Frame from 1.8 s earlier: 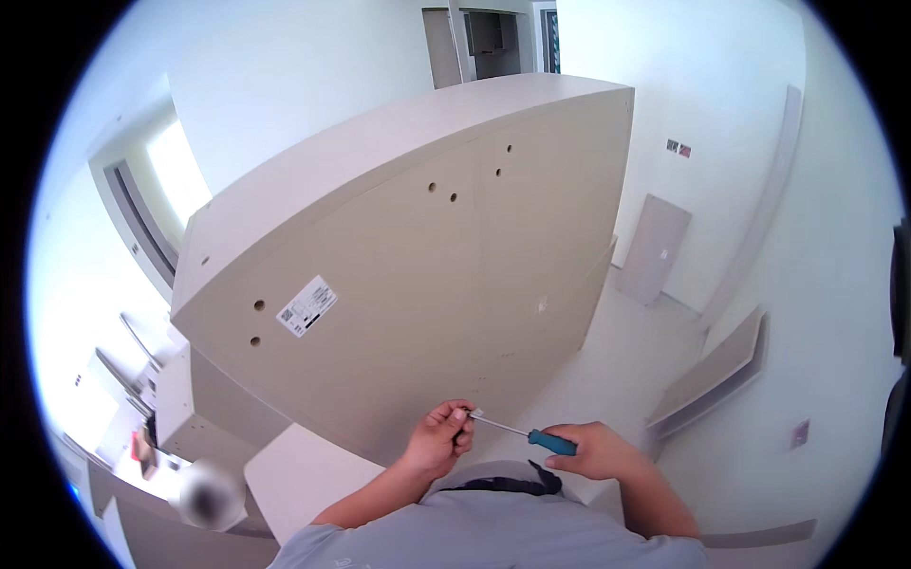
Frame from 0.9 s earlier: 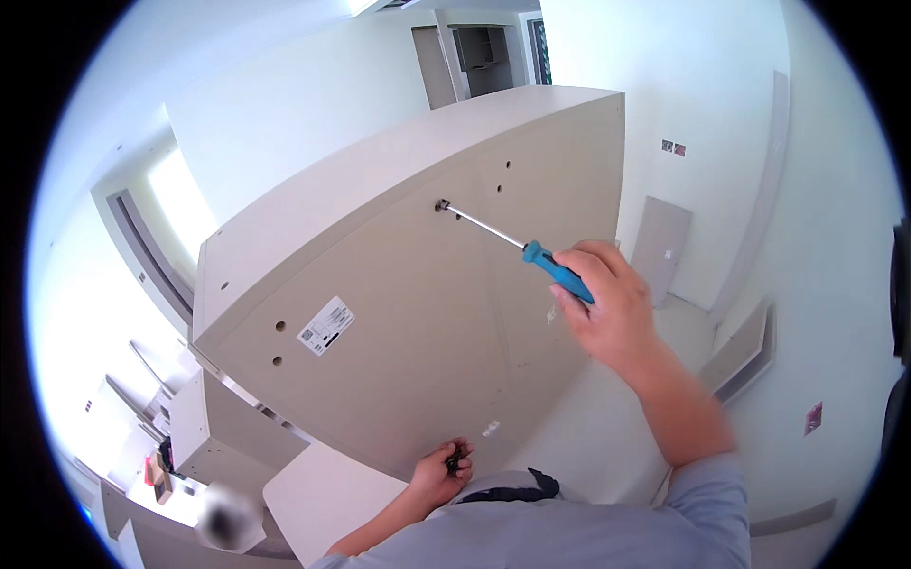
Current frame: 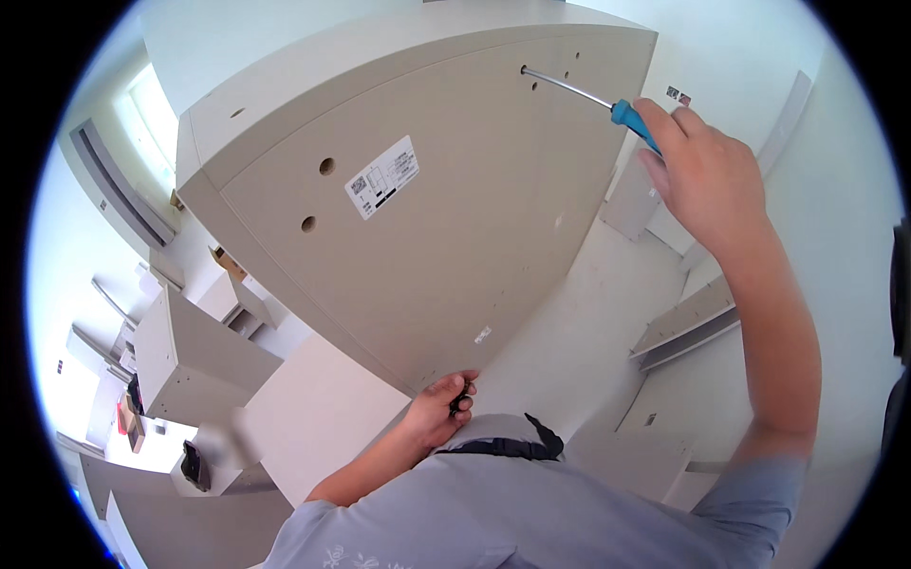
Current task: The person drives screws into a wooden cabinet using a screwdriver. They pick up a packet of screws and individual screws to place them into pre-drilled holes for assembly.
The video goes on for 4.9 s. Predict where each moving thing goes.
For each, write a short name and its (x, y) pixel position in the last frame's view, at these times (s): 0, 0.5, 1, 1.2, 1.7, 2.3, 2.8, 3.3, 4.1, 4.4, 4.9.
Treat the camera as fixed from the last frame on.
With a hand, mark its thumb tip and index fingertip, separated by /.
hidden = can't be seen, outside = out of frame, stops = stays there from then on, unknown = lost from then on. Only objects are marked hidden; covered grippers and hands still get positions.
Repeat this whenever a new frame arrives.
teal-handled screwdriver: (622, 112) (580, 317) (524, 417) (511, 411) (520, 253) (511, 240) (520, 224) (537, 399) (543, 333) (492, 291) (482, 317)
handful of dark screws: (457, 403) (458, 389) (439, 397) (432, 400) (415, 407) (423, 414) (439, 413) (442, 409) (448, 401) (393, 451) (384, 454)
round metal cam screw: hidden hidden (457, 394) (443, 383) (334, 166) (299, 183) (327, 173) stops
round metal cam screw: hidden hidden hidden hidden hidden hidden hidden (462, 391) (456, 284) (352, 205) (287, 251)
left hand: (461, 377)/(475, 377) (455, 363)/(469, 367) (453, 387)/(460, 384) (440, 380)/(452, 375) (415, 389)/(426, 388) (425, 388)/(434, 395) (442, 388)/(451, 391) (456, 386)/(462, 386) (452, 378)/(454, 370) (398, 434)/(396, 422) (392, 441)/(394, 431)
right hand: (651, 149)/(655, 129) (591, 354)/(588, 314) (538, 442)/(531, 415) (527, 434)/(525, 404) (555, 314)/(569, 270) (566, 288)/(559, 249) (562, 316)/(562, 255) (561, 422)/(545, 396) (561, 365)/(555, 330) (522, 342)/(527, 295) (537, 383)/(520, 321)

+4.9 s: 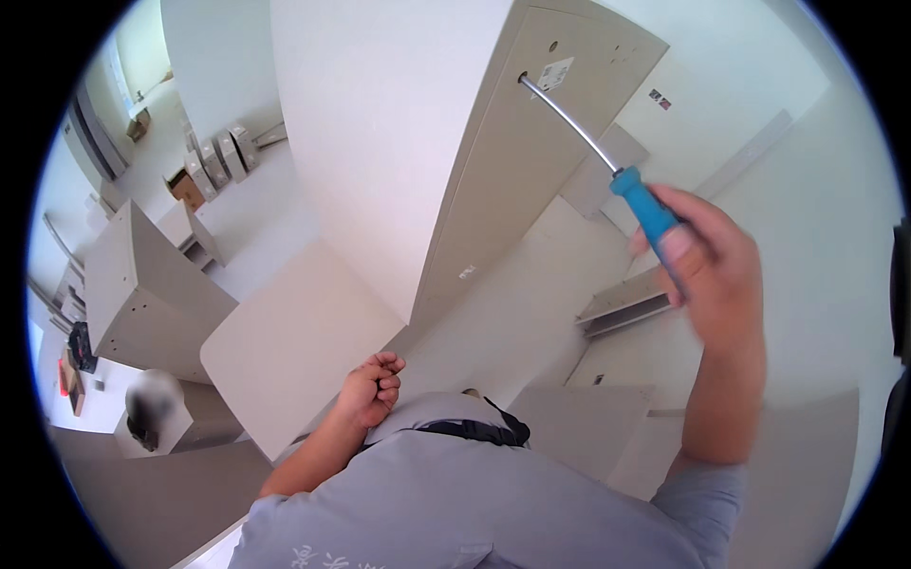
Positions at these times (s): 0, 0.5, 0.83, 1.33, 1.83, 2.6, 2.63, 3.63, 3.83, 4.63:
teal-handled screwdriver: (626, 182) (630, 179) (562, 283) (487, 362) (482, 358) (459, 345) (459, 345) (452, 344) (456, 346) (484, 349)
handful of dark screws: (379, 384) (389, 378) (391, 369) hidden hidden (379, 390) (378, 394) (367, 395) (373, 380) hidden
round metal cam screw: hidden hidden hidden (420, 351) (431, 341) (419, 304) (419, 304) (421, 303) (419, 304) hidden
left hand: (389, 368)/(390, 357) (388, 352)/(401, 358) (389, 344)/(401, 353) (419, 348)/(424, 351) (426, 335)/(429, 338) (383, 368)/(389, 367) (382, 371)/(388, 371) (370, 373)/(378, 379) (370, 363)/(382, 373) (432, 331)/(435, 337)
right hand: (666, 228)/(654, 187) (634, 220)/(643, 190) (566, 314)/(572, 282) (503, 380)/(492, 360) (502, 373)/(490, 358) (471, 363)/(473, 344) (472, 363)/(473, 344) (456, 364)/(445, 360) (459, 371)/(453, 365) (502, 363)/(500, 347)

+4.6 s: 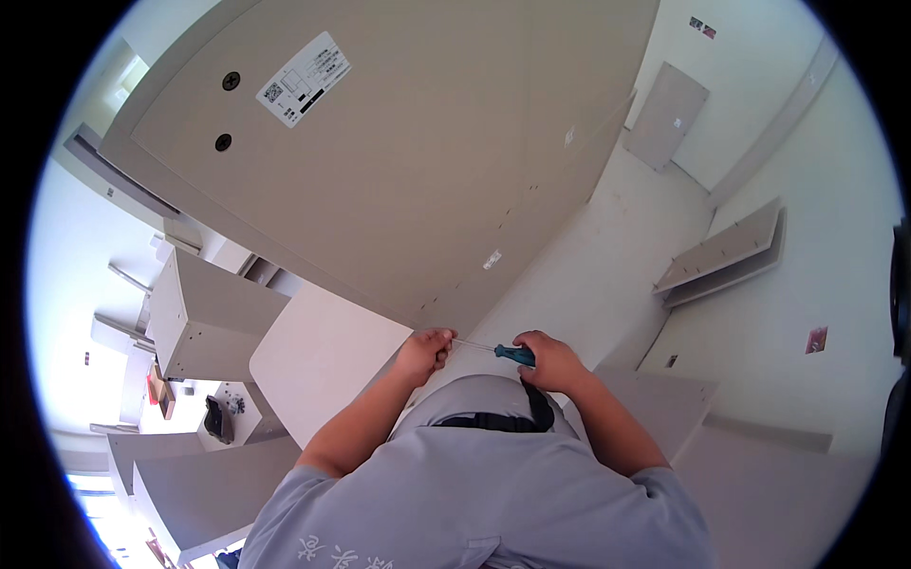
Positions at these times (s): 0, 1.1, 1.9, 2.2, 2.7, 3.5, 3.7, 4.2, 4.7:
teal-handled screwdriver: (501, 351) (479, 333) (481, 340) (495, 373) (502, 367) (533, 268) (532, 267) (533, 261) (530, 284)
handful of dark screws: hidden (405, 388) (400, 392) hidden hidden (485, 279) (450, 348) hidden hidden
round metal cam screw: (453, 337) (443, 300) (445, 300) hidden hidden hidden hidden hidden hidden
round metal cam screw: hidden hidden hidden hidden (451, 352) (498, 233) stops
left hand: (449, 332)/(454, 338) (404, 370)/(412, 378) (400, 377)/(409, 383) (406, 375)/(410, 376) (449, 351)/(450, 351) (485, 256)/(492, 258) (451, 330)/(458, 331) (418, 380)/(422, 380) (426, 361)/(433, 356)
right hand: (521, 367)/(520, 348) (493, 345)/(492, 338) (478, 368)/(483, 356) (505, 397)/(505, 379) (517, 388)/(507, 368) (544, 286)/(547, 272) (542, 285)/(545, 270) (535, 276)/(545, 265) (522, 309)/(530, 308)

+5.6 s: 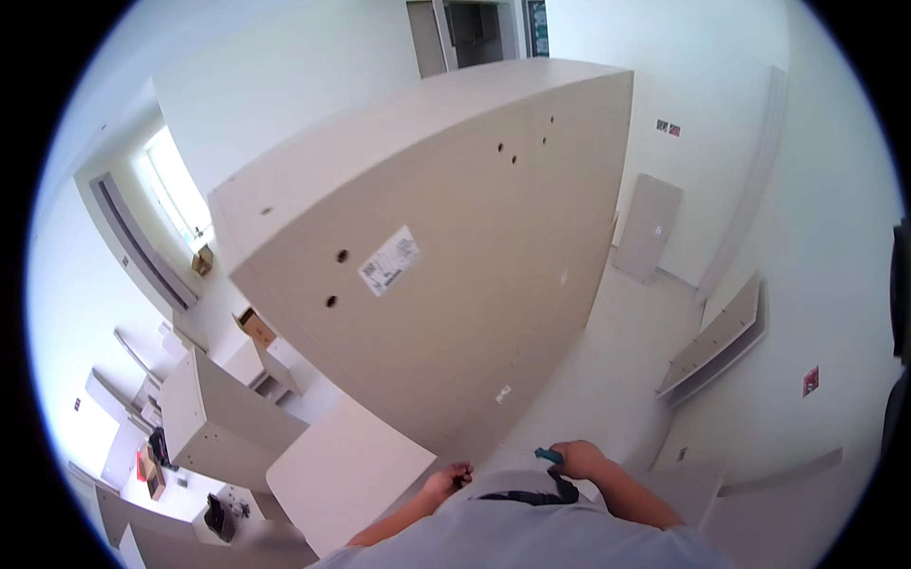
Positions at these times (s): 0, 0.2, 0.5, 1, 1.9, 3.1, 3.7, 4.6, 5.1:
teal-handled screwdriver: (542, 454) (547, 440) (564, 433) (564, 416) (550, 371) (549, 394) (558, 428) (498, 486) (484, 447)
handful of dark screws: (460, 479) (470, 472) (488, 455) (498, 427) (515, 378) hidden (478, 463) hidden hidden
round metal cam screw: hidden hidden (501, 438) (517, 406) (512, 355) (513, 364) hidden hidden hidden
left hand: (464, 465)/(470, 463) (473, 456)/(477, 462) (496, 433)/(496, 435) (512, 401)/(516, 405) (510, 358)/(516, 357) (495, 463)/(501, 464) (486, 447)/(493, 446) (434, 476)/(432, 474) (313, 340)/(318, 327)
right hand: (552, 470)/(555, 459) (558, 457)/(561, 445) (574, 447)/(576, 435) (578, 430)/(575, 419) (570, 388)/(561, 374) (553, 414)/(546, 405) (568, 447)/(563, 426) (506, 504)/(508, 483) (466, 458)/(477, 438)

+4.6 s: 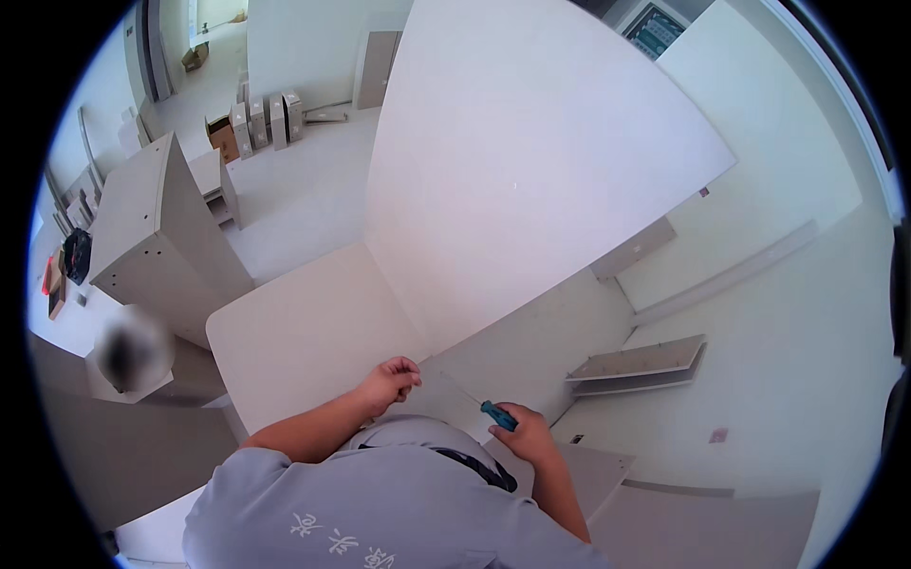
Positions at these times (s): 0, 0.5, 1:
teal-handled screwdriver: (488, 408) (519, 367) (487, 329)
left hand: (416, 378)/(415, 375) (350, 176)/(360, 165) (361, 167)/(374, 153)
right hand: (492, 429)/(497, 408) (499, 373)/(514, 357) (467, 329)/(525, 289)

